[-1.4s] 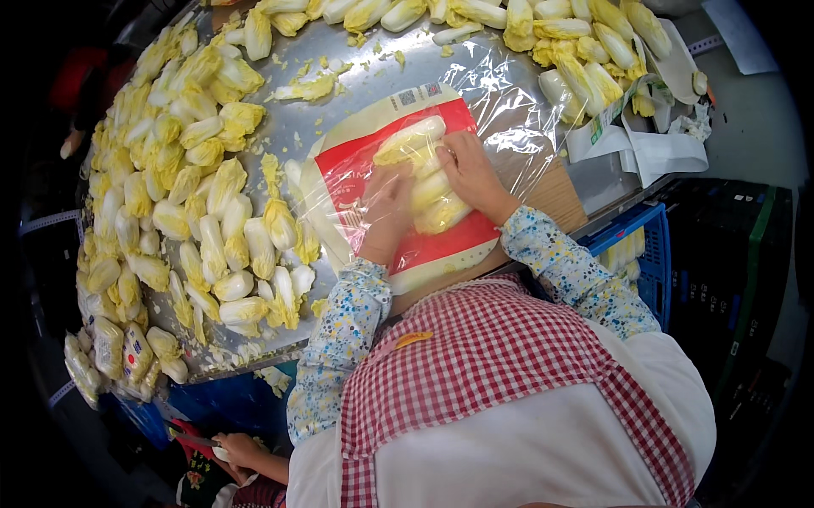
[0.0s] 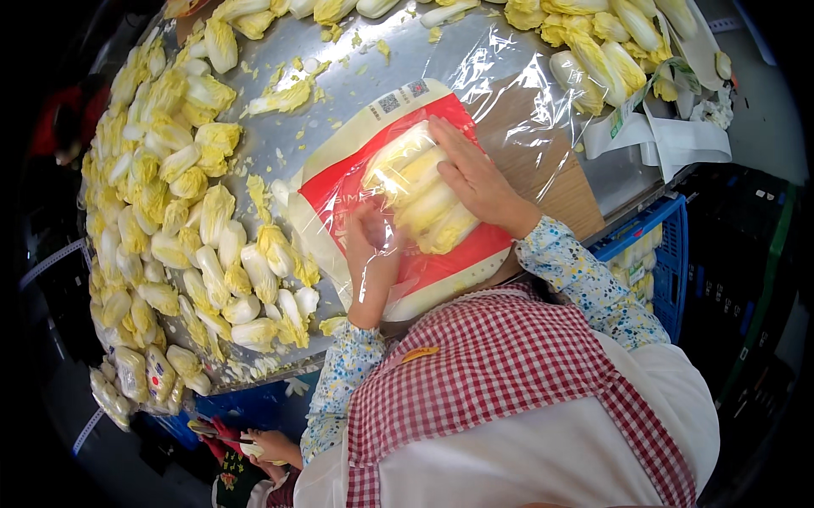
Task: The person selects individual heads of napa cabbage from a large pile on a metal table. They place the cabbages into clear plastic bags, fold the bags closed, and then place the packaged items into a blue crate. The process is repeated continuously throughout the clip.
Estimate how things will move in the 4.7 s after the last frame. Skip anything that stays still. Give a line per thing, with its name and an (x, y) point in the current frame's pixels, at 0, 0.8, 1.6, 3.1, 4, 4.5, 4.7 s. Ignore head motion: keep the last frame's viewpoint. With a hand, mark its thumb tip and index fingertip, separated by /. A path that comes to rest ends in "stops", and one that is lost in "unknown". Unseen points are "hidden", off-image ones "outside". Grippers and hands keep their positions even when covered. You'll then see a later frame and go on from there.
clear bag of four cabbages: (420, 190) (413, 186) (422, 204) (408, 195) (414, 234) (424, 222) (431, 220)
left hand: (404, 224)/(381, 205) (306, 250)/(307, 240) (351, 187)/(369, 183) (405, 252)/(402, 248) (448, 312)/(450, 309) (487, 317)/(490, 311) (469, 307)/(472, 299)
right hand: (443, 168)/(435, 125) (402, 208)/(391, 165) (462, 261)/(448, 254) (487, 195)/(481, 195) (459, 280)/(448, 268) (448, 258)/(451, 238) (445, 260)/(453, 233)

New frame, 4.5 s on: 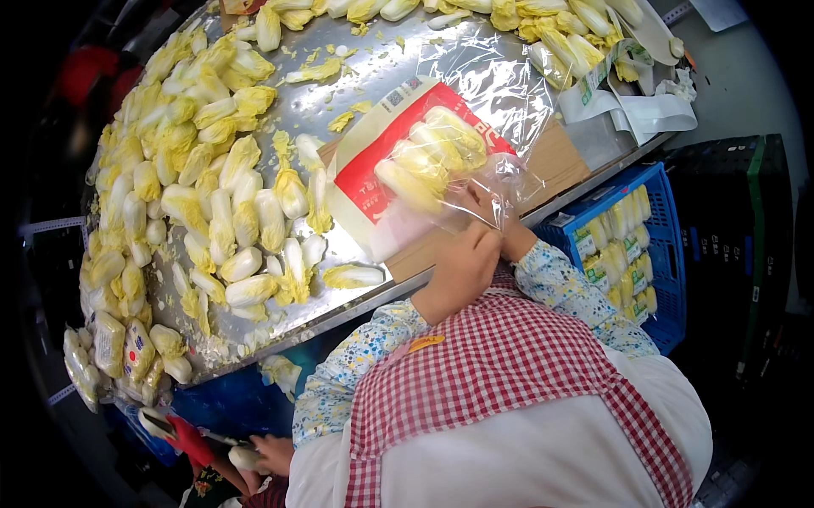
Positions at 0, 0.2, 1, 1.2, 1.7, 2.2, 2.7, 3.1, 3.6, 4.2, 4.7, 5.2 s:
clear bag of four cabbages: (432, 163) (438, 166) (444, 169) (447, 170) (444, 171) (443, 164) (445, 151) (433, 132) (432, 138) (433, 139) (430, 138) (436, 150)
left hand: (495, 247)/(496, 238) (476, 243)/(478, 236) (399, 157)/(403, 151) (397, 155)/(403, 149) (396, 160)/(400, 150) (407, 164)/(402, 135) (464, 197)/(459, 157) (420, 187)/(403, 158) (439, 249)/(446, 250) (431, 248)/(439, 248) (390, 259)/(383, 239) (398, 226)/(408, 202)
right hand: (452, 206)/(455, 190) (450, 207)/(456, 184) (437, 206)/(449, 177) (453, 193)/(459, 178) (458, 186)/(446, 189) (442, 198)/(443, 183) (512, 219)/(503, 207) (490, 233)/(479, 223) (458, 259)/(456, 253) (481, 280)/(482, 274) (557, 203)/(551, 179) (519, 177)/(505, 169)

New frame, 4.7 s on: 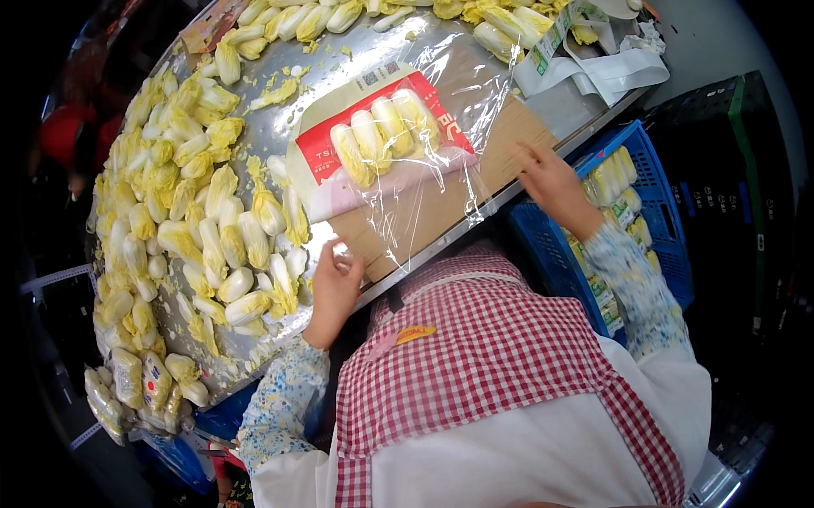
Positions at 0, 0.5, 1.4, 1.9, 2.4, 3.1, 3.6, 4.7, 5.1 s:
clear bag of four cabbages: (385, 138) (392, 149) (398, 173) (415, 171) (410, 177) (382, 124) (460, 138) (609, 250) (609, 216)
left hand: (366, 261)/(357, 242) (367, 228)/(372, 203) (345, 188)/(340, 194) (380, 180)/(372, 155) (383, 188)/(371, 162) (319, 133)/(345, 125) (447, 175)/(429, 117) (567, 192)/(559, 169) (490, 134)/(485, 116)
right hand: (523, 179)/(511, 156) (477, 159)/(461, 154) (432, 128)/(443, 139) (446, 117)/(457, 129) (406, 133)/(400, 134) (419, 54)/(426, 103) (504, 90)/(493, 107) (632, 251)/(620, 243) (623, 217)/(624, 220)

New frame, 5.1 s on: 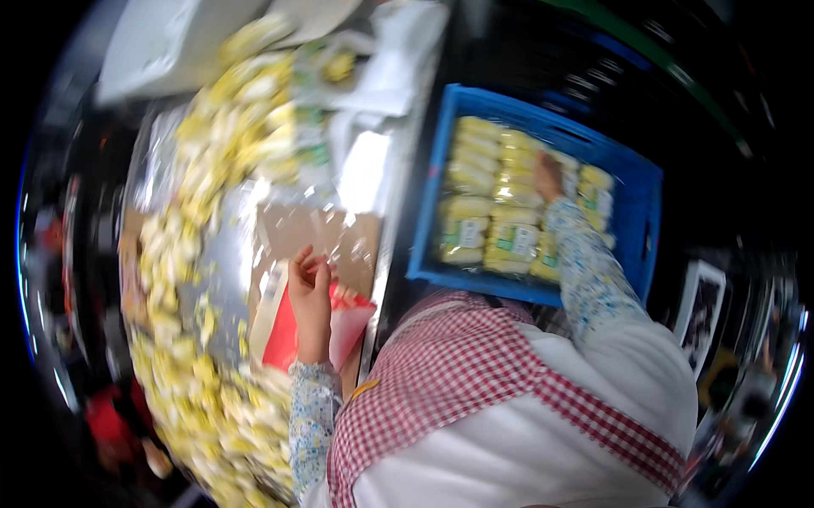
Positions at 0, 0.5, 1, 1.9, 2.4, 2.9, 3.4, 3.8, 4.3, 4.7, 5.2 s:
clear bag of four cabbages: (519, 171) (441, 187) hidden hidden hidden hidden hidden hidden hidden hidden hidden
red and cream printed wrapping sheet: (305, 324) (305, 333) (282, 335) (260, 350) stops
napa cabbage head: hidden hidden hidden (266, 430) (294, 447) (288, 447) (294, 440) (308, 469) (289, 475) (306, 411) (336, 477)
napa cabbage head: hidden hidden hidden hidden (262, 439) (252, 440) (265, 444) (294, 457) (283, 466) (282, 407) (321, 467)
napa cabbage head: hidden hidden hidden hidden hidden hidden hidden (261, 444) (270, 432) (257, 428) hidden
left hand: (323, 270)/(312, 254) (310, 341)/(296, 338) (368, 375)/(355, 368) (271, 428)/(270, 419) (287, 457)/(284, 444) (289, 446)/(288, 450) (289, 451)/(280, 439) (301, 472)/(291, 462) (286, 474)/(281, 476) (314, 421)/(288, 412) (336, 494)/(317, 468)
right hand: (534, 159)/(538, 158) (306, 319)/(287, 322) (249, 321)/(245, 318) (242, 402)/(234, 390) (255, 425)/(251, 439) (240, 435)/(250, 432) (277, 448)/(262, 433) (268, 450)/(266, 444) (282, 434)/(276, 422) (294, 409)/(280, 401) (276, 444)/(257, 437)

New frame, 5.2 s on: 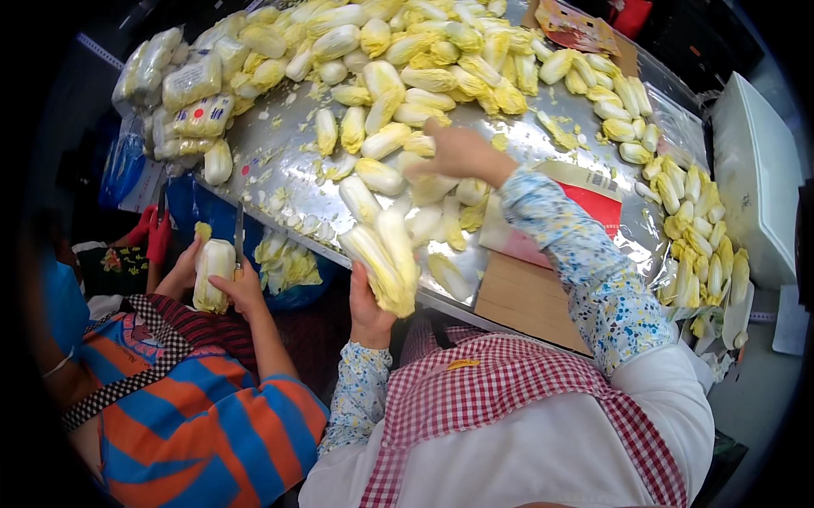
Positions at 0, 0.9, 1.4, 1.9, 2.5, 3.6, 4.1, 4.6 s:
red and cream printed wrapping sheet: (572, 213) (572, 213) (572, 213) (572, 213) (584, 232) (552, 234) (564, 248) (568, 254)
napa cabbage head: (371, 264) (555, 210) (569, 199) (588, 220) (594, 228) hidden hidden hidden
napa cabbage head: (398, 251) (569, 219) (574, 210) (585, 243) (589, 247) hidden hidden hidden
napa cabbage head: (430, 182) (586, 222) (580, 247) (570, 261) (582, 262) hidden hidden hidden
clear plastic bag: hidden (643, 273) (643, 273) (643, 273) (643, 273) (643, 273) (643, 273) (626, 279)
left hand: (347, 264)/(385, 234) (566, 194)/(570, 193) (582, 202)/(577, 188) (581, 250)/(596, 232) (566, 272)/(604, 247) (584, 252)/(591, 227) (566, 273)/(598, 228) (567, 275)/(595, 261)
right hand: (418, 172)/(423, 141) (596, 225)/(583, 203) (580, 257)/(571, 247) (573, 266)/(563, 259) (564, 301)/(571, 286) (584, 253)/(590, 238) (585, 251)/(589, 231) (618, 273)/(621, 264)

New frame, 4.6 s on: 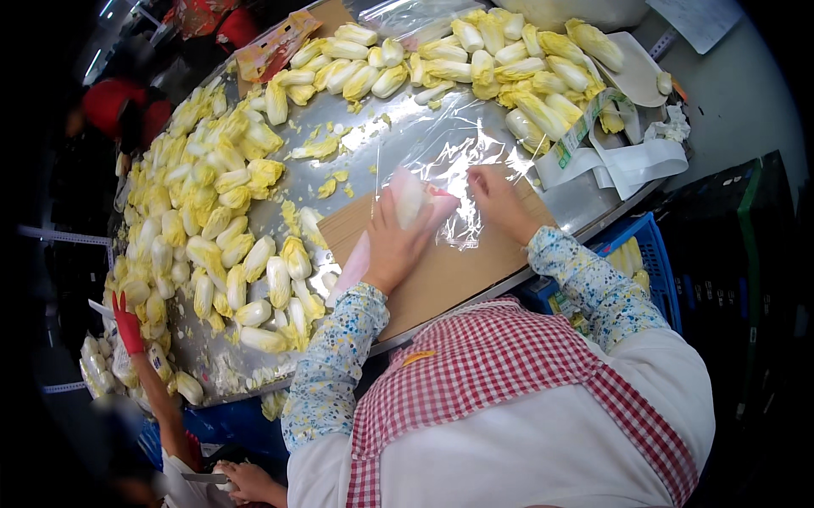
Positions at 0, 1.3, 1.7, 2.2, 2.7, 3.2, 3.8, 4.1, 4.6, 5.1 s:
red and cream printed wrapping sheet: (394, 231) (392, 270) (406, 252) (408, 259) (379, 250) (380, 239) (364, 268) (407, 211) (405, 215) (349, 167)
clear plastic bag: (464, 190) (447, 219) (424, 209) (419, 221) (376, 194) (378, 219) (395, 240) (421, 228) (433, 235) (495, 236)
left hand: (427, 235)/(431, 204) (388, 241)/(396, 221) (418, 270)/(423, 230) (439, 254)/(435, 224) (380, 214)/(371, 190) (360, 176)/(374, 154) (412, 223)/(408, 208) (393, 135)/(378, 142) (387, 195)/(392, 188) (366, 256)/(365, 213)
right hand: (470, 184)/(467, 173) (436, 201)/(440, 196) (446, 208)/(432, 196) (408, 194)/(396, 180) (397, 219)/(388, 187) (383, 267)/(360, 253) (414, 229)/(386, 176) (445, 229)/(438, 204) (426, 229)/(418, 200) (546, 158)/(512, 162)

